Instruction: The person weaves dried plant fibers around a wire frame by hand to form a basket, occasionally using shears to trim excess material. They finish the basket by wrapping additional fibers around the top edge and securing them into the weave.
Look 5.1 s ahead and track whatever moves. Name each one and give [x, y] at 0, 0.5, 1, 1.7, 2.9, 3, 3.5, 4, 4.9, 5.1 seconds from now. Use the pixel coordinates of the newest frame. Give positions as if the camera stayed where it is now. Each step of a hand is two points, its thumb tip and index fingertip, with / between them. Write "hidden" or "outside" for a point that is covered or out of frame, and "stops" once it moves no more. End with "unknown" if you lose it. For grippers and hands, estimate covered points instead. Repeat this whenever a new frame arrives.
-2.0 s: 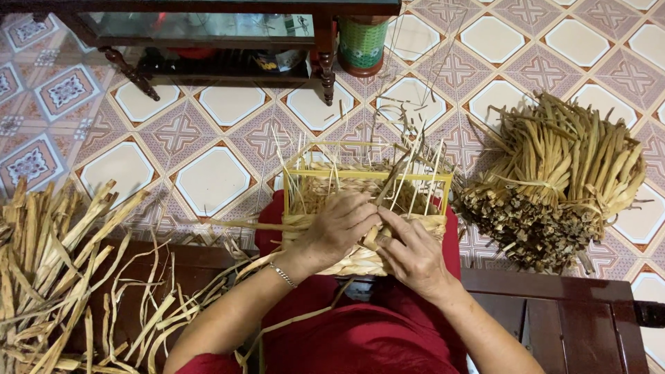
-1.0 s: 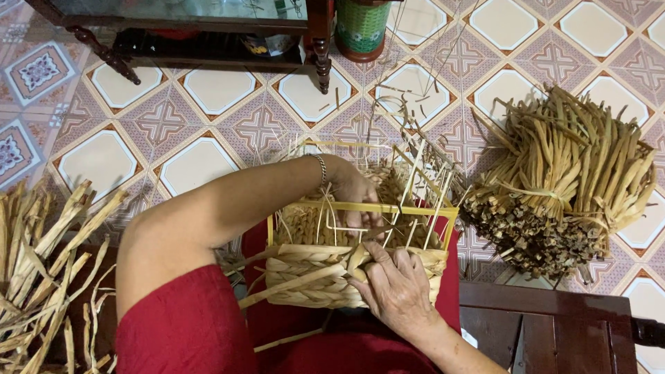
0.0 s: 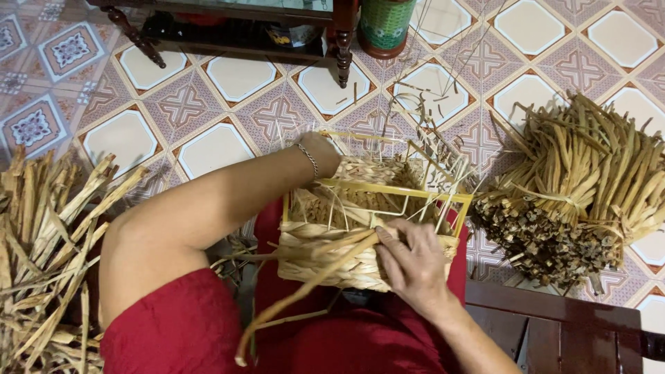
woven basket with yellow wire frame: [369, 223] [377, 230] [372, 221] [375, 221] [386, 210] [386, 211] [386, 211] [381, 215] [384, 207] [384, 207]
left hand: [313, 181]/[311, 170] [340, 148]/[348, 135] [328, 193]/[334, 177] [374, 241]/[377, 231] [294, 209]/[300, 212] [283, 209]/[288, 213] [149, 202]/[128, 203] [264, 227]/[271, 219] [250, 210]/[250, 204] [253, 207]/[251, 202]
right hand: [380, 244]/[382, 234] [370, 233]/[361, 210] [370, 212]/[363, 198] [325, 284]/[309, 273] [376, 209]/[381, 200] [374, 214]/[375, 204] [377, 217]/[374, 205] [422, 231]/[419, 217] outside/[537, 364] [520, 372]/[542, 360]

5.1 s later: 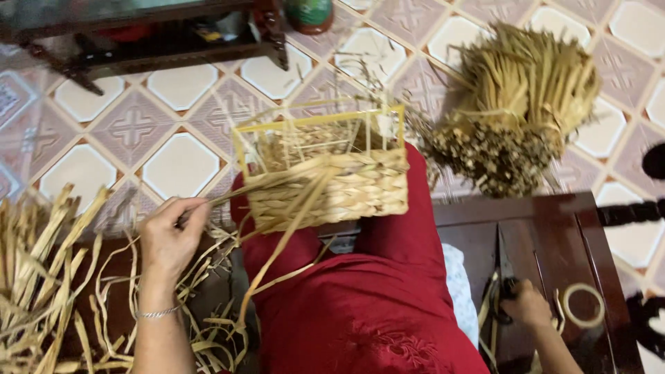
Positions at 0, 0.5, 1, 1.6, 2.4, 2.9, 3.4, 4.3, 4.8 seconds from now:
black shears: [505, 278] [476, 231] [272, 277] [265, 263] [293, 261] [290, 286] [259, 288] [497, 252] [499, 282]
left hand: [204, 206]/[202, 202] [194, 203]/[191, 198] [202, 214]/[201, 218] [197, 209]/[200, 216] [274, 263]/[269, 245] [194, 256]/[191, 258] [190, 264]/[188, 265] [270, 191]/[270, 191] [283, 195]/[274, 192]
right hand: [502, 303]/[518, 287] [509, 242]/[460, 215] [313, 261]/[294, 255] [300, 247]/[289, 249] [328, 266]/[312, 237] [329, 284]/[313, 264] [286, 280]/[273, 273] [495, 254]/[511, 238] [495, 297]/[515, 282]

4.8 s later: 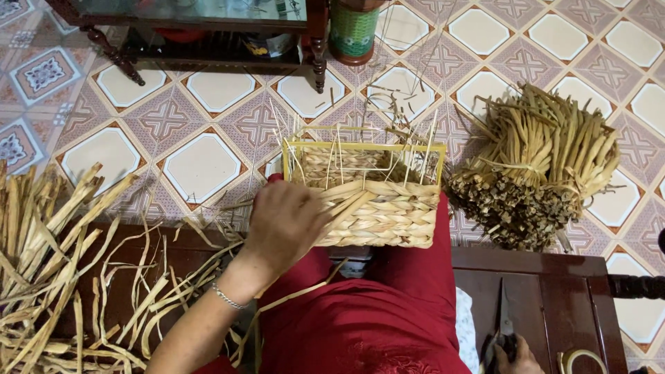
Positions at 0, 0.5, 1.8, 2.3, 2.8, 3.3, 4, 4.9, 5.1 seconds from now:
left hand: [325, 209]/[316, 204] [320, 217]/[326, 212] [355, 209]/[354, 216] [305, 195]/[304, 194] [330, 228]/[318, 222] [313, 183]/[304, 179] [336, 205]/[331, 212] [267, 204]/[273, 208] [180, 264]/[182, 256]
right hand: [497, 347]/[521, 335] [466, 255]/[468, 247] [360, 189]/[360, 183] [351, 185]/[354, 191] [344, 185]/[339, 185] [346, 193]/[348, 196] [338, 190]/[339, 191] [370, 185]/[366, 184] [383, 177]/[379, 175]

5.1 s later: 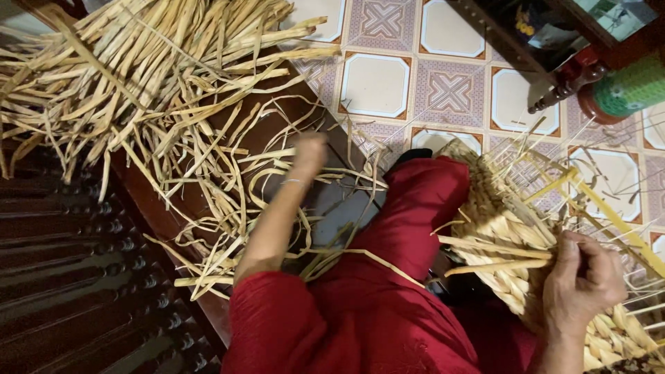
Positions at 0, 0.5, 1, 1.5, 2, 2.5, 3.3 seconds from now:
woven basket with yellow wire frame: [545, 255] [526, 227] [526, 220] [518, 208] [526, 222] [531, 229] [589, 263]
handful of loose dried fiber strips: [234, 241] [233, 246] [203, 140] [221, 157] stops
pale dried fiber strand: hidden hidden [347, 216] [333, 209] [289, 183] [276, 161] hidden
greenish dried fiber strand: hidden hidden [284, 244] [284, 244] [284, 244] [295, 230] [440, 149]
left hand: [319, 145]/[325, 141] [284, 277]/[290, 221] [191, 147]/[170, 128] [292, 250]/[286, 227] [263, 200]/[265, 205] [326, 215]/[317, 210] [493, 198]/[489, 194]
right hand: [571, 251]/[568, 245] [569, 241]/[564, 234] [574, 232]/[565, 231] [577, 238]/[556, 238] [572, 235]/[567, 230] [581, 242]/[576, 232] [565, 231]/[572, 230]

